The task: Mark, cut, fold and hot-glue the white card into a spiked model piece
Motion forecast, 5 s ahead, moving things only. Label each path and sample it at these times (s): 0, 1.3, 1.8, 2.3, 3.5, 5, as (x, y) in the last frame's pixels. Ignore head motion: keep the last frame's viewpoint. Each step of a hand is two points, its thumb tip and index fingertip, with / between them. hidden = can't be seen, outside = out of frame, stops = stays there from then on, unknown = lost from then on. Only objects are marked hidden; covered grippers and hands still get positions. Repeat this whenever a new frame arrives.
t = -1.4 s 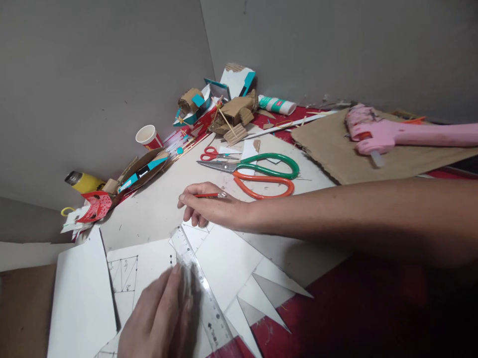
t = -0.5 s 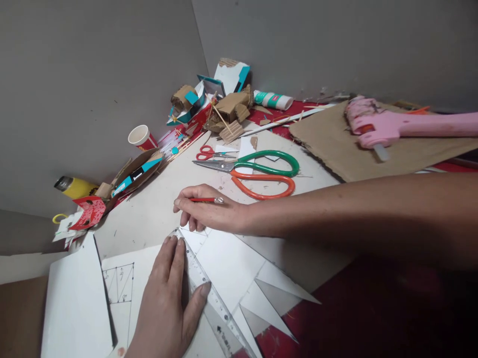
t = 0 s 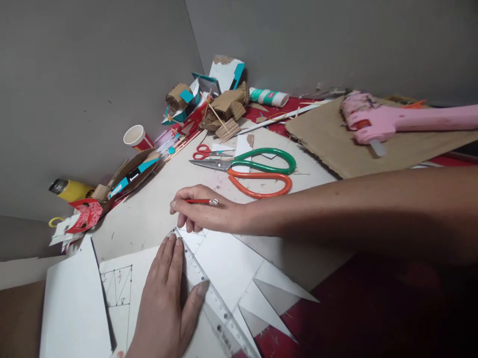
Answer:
red pencil: (197, 201) (206, 193) (203, 214) (206, 210) (203, 208) (202, 208)
white spiked card piece: (234, 273) (233, 273) (235, 268) (238, 265) (237, 270) (237, 270)
right hand: (173, 207)/(173, 215) (172, 193)/(165, 199) (179, 222)/(172, 227) (187, 223)/(183, 226) stops

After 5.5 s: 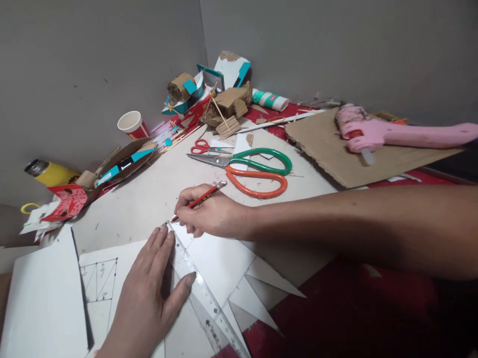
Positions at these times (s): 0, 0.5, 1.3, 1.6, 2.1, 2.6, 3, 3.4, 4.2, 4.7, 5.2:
right hand: (180, 218)/(178, 219) (180, 218)/(178, 221) (178, 220)/(176, 223) (180, 221)/(177, 224) (180, 221)/(179, 225) (182, 222)/(183, 229) (184, 227)/(185, 232) (185, 229)/(186, 235) (180, 217)/(180, 221) (178, 218)/(175, 220) (178, 219)/(174, 222)

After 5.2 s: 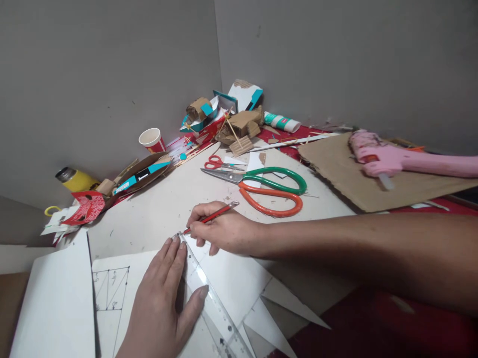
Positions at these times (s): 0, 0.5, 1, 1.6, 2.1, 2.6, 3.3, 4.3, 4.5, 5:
clear plastic ruler: (211, 300) (210, 302) (212, 302) (211, 302) (211, 303) (212, 303) (207, 307) (195, 248) (192, 222) (191, 273)
red pencil: (212, 217) (211, 217) (214, 216) (213, 219) (214, 222) (214, 223) (224, 202) (223, 221) (223, 205) (234, 247)
left hand: (197, 285)/(188, 246) (198, 286)/(189, 246) (198, 286)/(190, 246) (198, 286)/(190, 246) (198, 287)/(190, 247) (197, 285)/(189, 245) (187, 282)/(179, 244) (136, 262)/(139, 246) (152, 262)/(154, 245) (128, 267)/(132, 246)
right hand: (193, 231)/(190, 233) (194, 233)/(192, 236) (197, 235)/(198, 241) (200, 240)/(203, 246) (202, 246)/(204, 250) (203, 249)/(206, 253) (191, 202)/(186, 218) (181, 237)/(190, 235) (184, 211)/(193, 211) (185, 260)/(182, 256)

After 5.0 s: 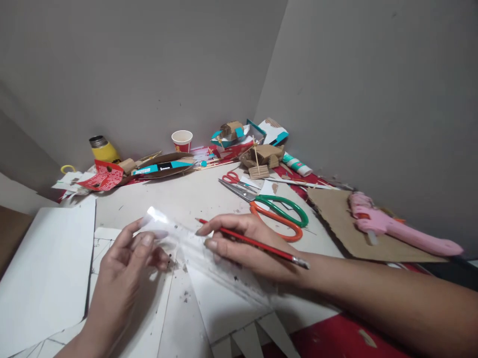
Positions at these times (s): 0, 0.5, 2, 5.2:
clear plastic ruler: (205, 255) (216, 261) (230, 293) (230, 294)
red pencil: (252, 243) (247, 239) (232, 257) hidden
white spiked card piece: (228, 295) (228, 295) (242, 307) hidden
left hand: (155, 232)/(150, 219) (156, 236)/(152, 223) (207, 335)/(207, 279) (212, 342)/(216, 272)
right hand: (206, 242)/(200, 239) (211, 245)/(201, 241) (219, 253)/(203, 247) unknown

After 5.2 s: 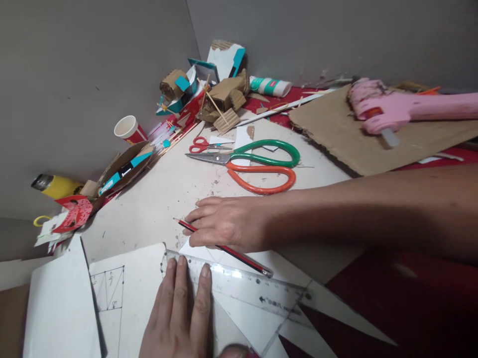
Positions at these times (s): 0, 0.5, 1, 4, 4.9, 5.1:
red pencil: hidden (221, 247) (221, 248) hidden (212, 232) (210, 234)
left hand: (231, 336)/(207, 271) (230, 339)/(208, 271) (227, 337)/(207, 272) (235, 340)/(206, 268) (238, 340)/(208, 272) (242, 344)/(209, 273)

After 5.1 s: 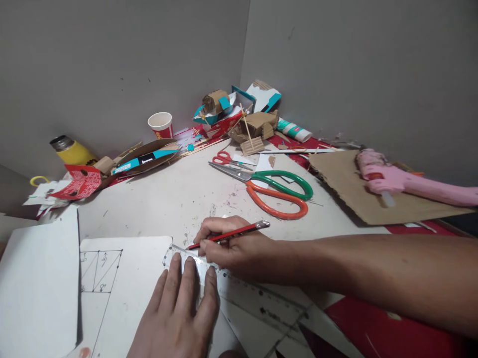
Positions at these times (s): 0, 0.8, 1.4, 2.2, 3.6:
red pencil: (227, 236) (226, 233) (232, 233) (239, 241) (236, 217)
left hand: (231, 354)/(211, 275) (224, 345)/(211, 271) (224, 345)/(212, 269) (226, 349)/(213, 270) (228, 353)/(210, 277)
right hand: (209, 249)/(201, 254) (209, 247)/(201, 253) (223, 248)/(235, 249) (229, 258)/(242, 262) (222, 238)/(213, 245)

